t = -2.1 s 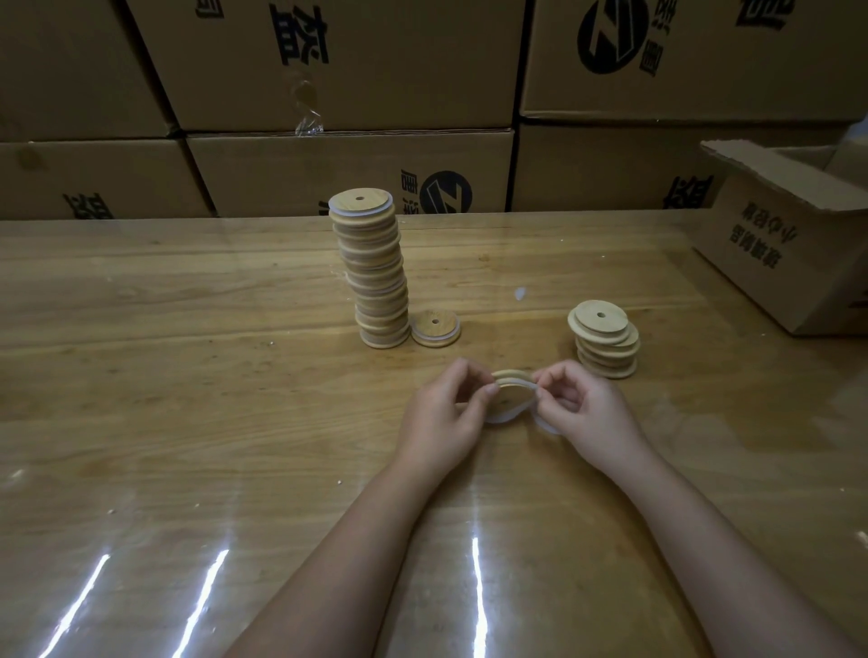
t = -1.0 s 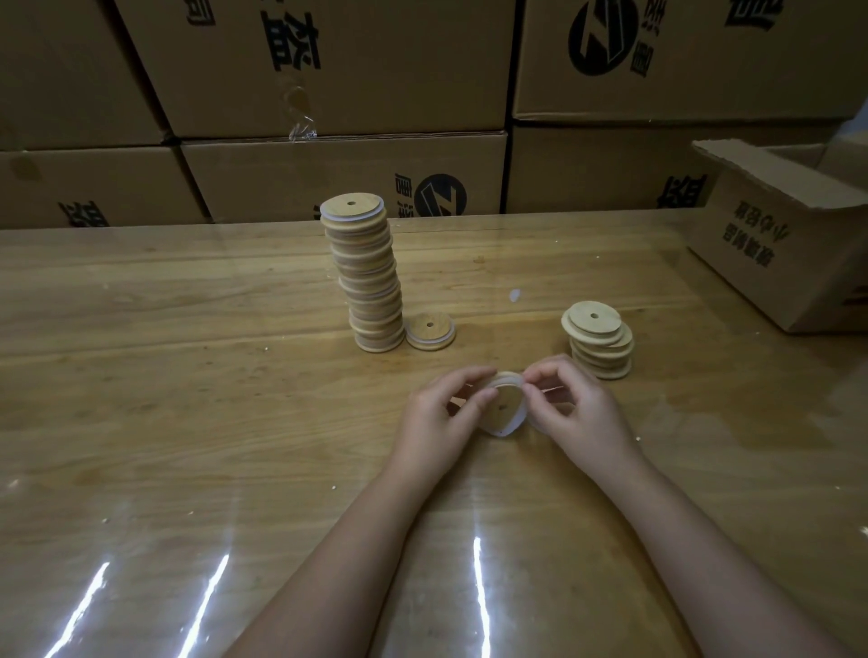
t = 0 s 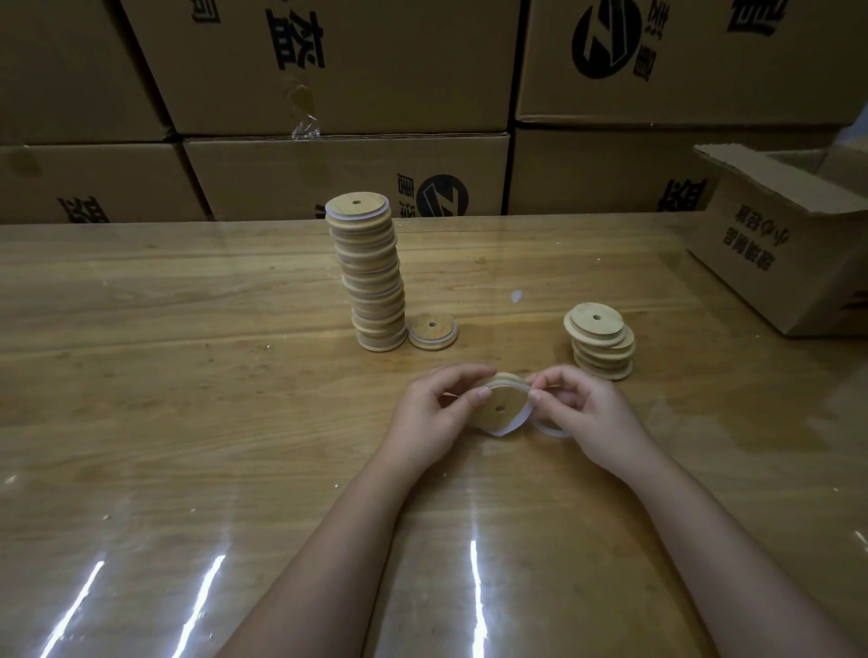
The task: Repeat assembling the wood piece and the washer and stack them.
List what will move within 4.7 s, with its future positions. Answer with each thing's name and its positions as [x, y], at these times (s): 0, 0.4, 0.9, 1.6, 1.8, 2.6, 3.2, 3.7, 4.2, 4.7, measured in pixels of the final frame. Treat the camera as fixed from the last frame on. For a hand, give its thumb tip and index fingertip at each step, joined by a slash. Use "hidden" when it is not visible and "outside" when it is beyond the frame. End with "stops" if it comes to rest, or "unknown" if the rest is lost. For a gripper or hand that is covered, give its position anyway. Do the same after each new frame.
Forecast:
left hand: [487, 390]/[495, 369] [489, 394]/[499, 372] [491, 395]/[500, 373] [501, 397]/[499, 392] [486, 390]/[483, 384] [487, 390]/[488, 385] [480, 393]/[485, 356] [495, 396]/[496, 372] [488, 389]/[496, 370] [492, 395]/[486, 396]

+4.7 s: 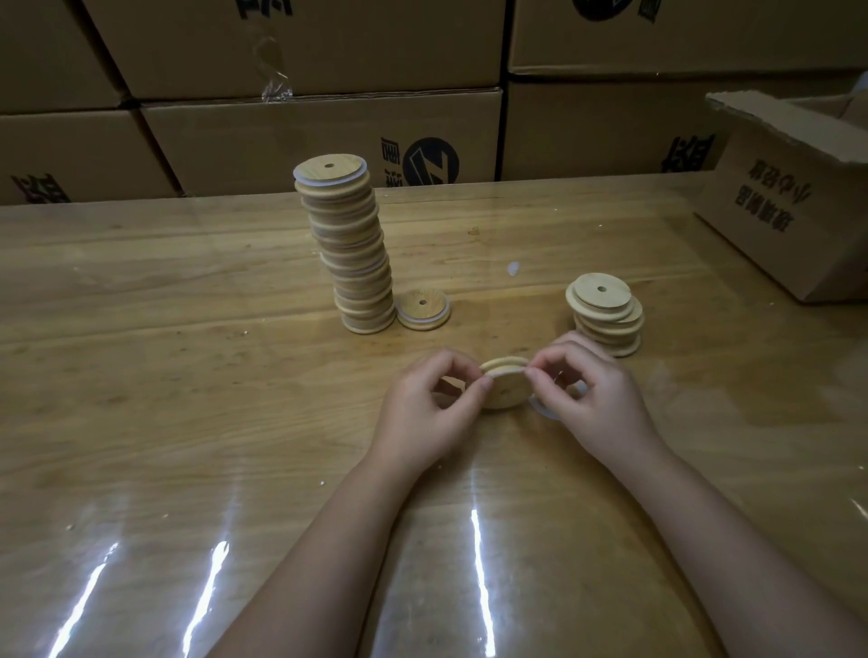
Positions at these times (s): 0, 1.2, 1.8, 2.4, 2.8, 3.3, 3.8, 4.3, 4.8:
round wooden lid: [505, 384] [487, 376] [489, 371] [493, 353] [495, 355] [484, 348] [465, 342] [442, 296] [440, 300]
translucent white ring washer: [505, 387] [488, 378] [489, 371] [493, 355] [495, 356] [484, 349] [466, 344] [447, 297] [446, 303]
left hand: [489, 379]/[482, 381] [458, 363]/[457, 374] [458, 383]/[458, 383] [464, 376]/[451, 363] [472, 375]/[460, 350] [471, 376]/[461, 324] [443, 367]/[446, 331] [422, 310]/[424, 298] [421, 321]/[426, 299]
right hand: [528, 372]/[529, 373] [523, 385]/[521, 385] [523, 385]/[522, 388] [526, 368]/[528, 368] [528, 362]/[520, 338] [522, 373]/[508, 335] [532, 369]/[515, 363] [530, 373]/[515, 374] [538, 365]/[521, 365]

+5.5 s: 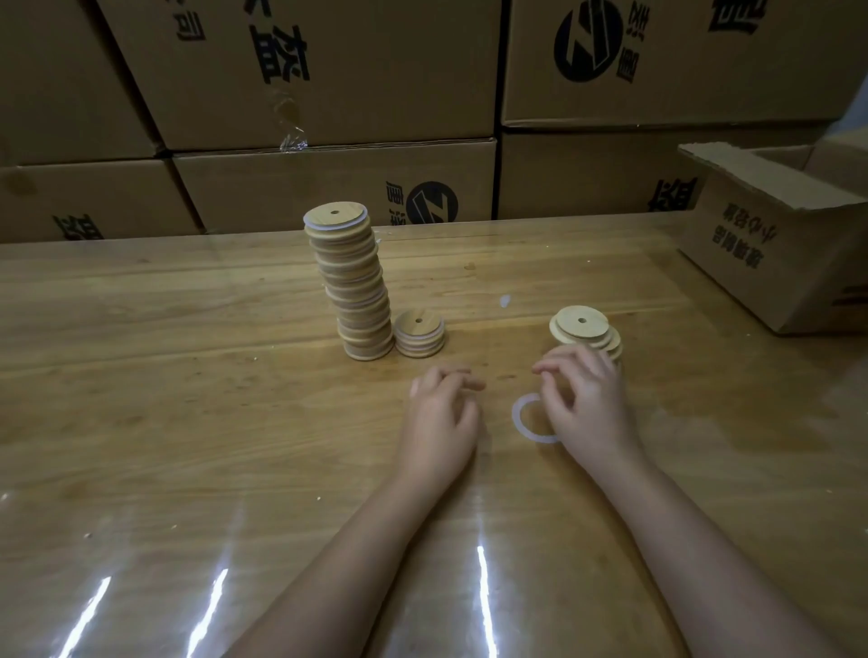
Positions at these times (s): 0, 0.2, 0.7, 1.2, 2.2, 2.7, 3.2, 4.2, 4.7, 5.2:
round wooden lid: [580, 324] [580, 325] [577, 326] [546, 328] [471, 370] [463, 384] [486, 392] [489, 399] stops
translucent white ring washer: [540, 418] [540, 418] [540, 418] [540, 418] [542, 418] [519, 428] [491, 408] stops
left hand: [462, 400]/[480, 388] [453, 403]/[474, 399] [462, 410]/[482, 407] [468, 391]/[480, 382] [464, 394]/[459, 367] [457, 385]/[447, 356] [491, 395]/[491, 394] [471, 392]/[472, 394] [483, 395]/[476, 399] [475, 396]/[463, 402]
right hand: [547, 378]/[536, 374] [577, 382]/[562, 371] [574, 382]/[563, 350] [552, 369]/[541, 339] [543, 401]/[537, 372] [524, 398]/[516, 401] [506, 391]/[507, 389] stops

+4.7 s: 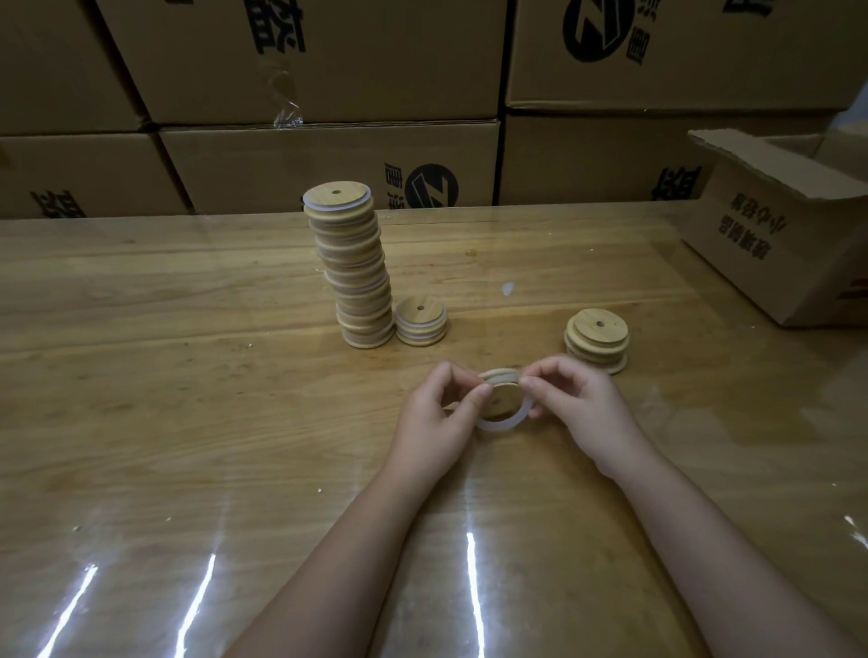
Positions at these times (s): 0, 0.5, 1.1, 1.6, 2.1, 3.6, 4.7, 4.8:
left hand: [489, 386]/[482, 390] [480, 387]/[469, 393] [477, 381]/[467, 389] [458, 380]/[460, 380] [480, 381]/[496, 366] [480, 388]/[485, 374] [480, 384]/[482, 362] [479, 386]/[482, 362]
right hand: [520, 381]/[519, 382] [519, 383]/[516, 385] [523, 384]/[519, 385] [515, 390]/[514, 391] [510, 385]/[506, 380] [517, 389]/[514, 389] [508, 396]/[511, 394] [509, 398]/[512, 395]

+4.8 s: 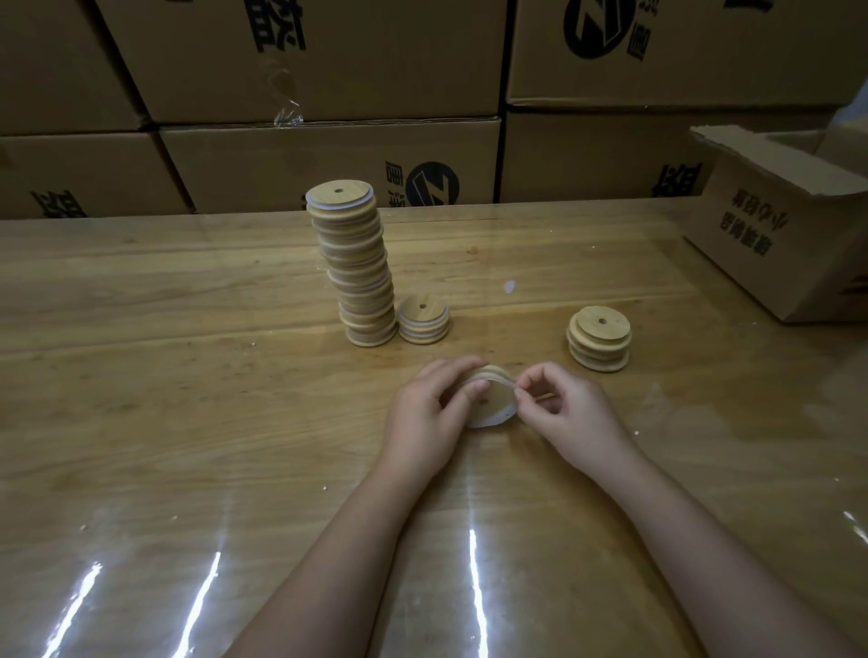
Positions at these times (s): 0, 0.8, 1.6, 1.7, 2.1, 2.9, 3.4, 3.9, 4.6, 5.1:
round wooden lid: [487, 395] [489, 401] [499, 386] [500, 386] [498, 388] [492, 386] [492, 386] [491, 385] [510, 402] [507, 396]
translucent white ring washer: [490, 402] [494, 403] [505, 390] [505, 390] [504, 392] [495, 389] [495, 389] [494, 387] [510, 403] [507, 398]
left hand: [483, 383]/[485, 360] [497, 402]/[497, 379] [494, 391]/[486, 374] [494, 391]/[488, 374] [492, 392]/[486, 372] [488, 392]/[483, 373] [486, 391]/[481, 370] [482, 388]/[487, 373] [485, 386]/[486, 385] [489, 386]/[484, 387]
right hand: [512, 395]/[515, 393] [515, 386]/[514, 378] [526, 383]/[532, 384] [528, 381]/[533, 383] [526, 384]/[531, 386] [522, 385]/[518, 383] stops

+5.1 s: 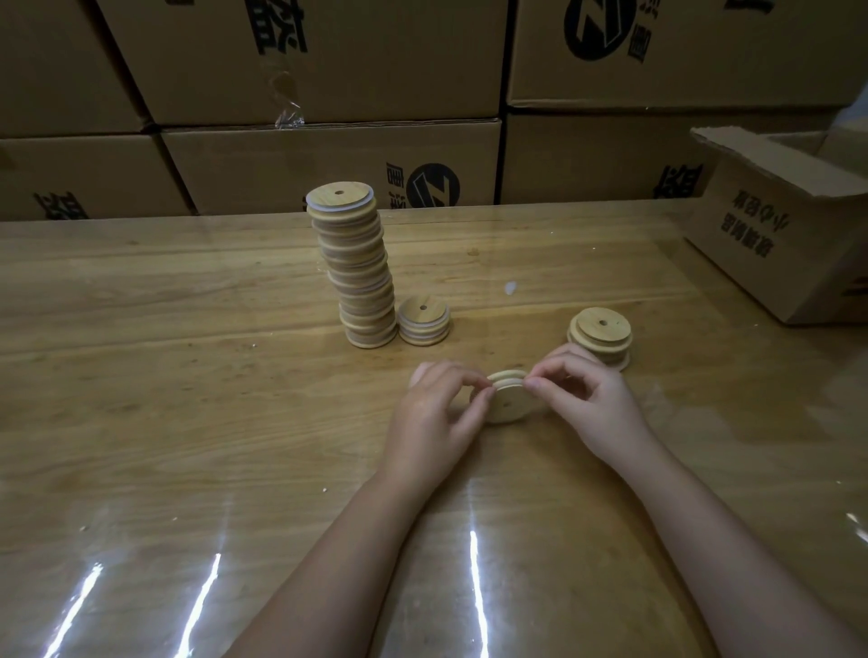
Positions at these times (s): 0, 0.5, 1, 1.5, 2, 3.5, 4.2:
round wooden lid: [507, 397] [502, 396] [497, 395] [496, 395] [496, 394] [459, 341] [421, 301]
translucent white ring washer: [507, 400] [503, 398] [498, 398] [497, 398] [497, 397] [459, 343] [421, 304]
left hand: [489, 388]/[484, 389] [476, 387]/[475, 392] [472, 389]/[471, 395] [487, 399]/[486, 372] [489, 398]/[486, 379] [455, 367]/[469, 390] [483, 386]/[484, 408]
right hand: [523, 383]/[524, 384] [527, 388]/[525, 385] [526, 383]/[522, 384] [525, 387]/[522, 389] [528, 387]/[524, 391] [470, 346]/[470, 335] [426, 321]/[431, 296]

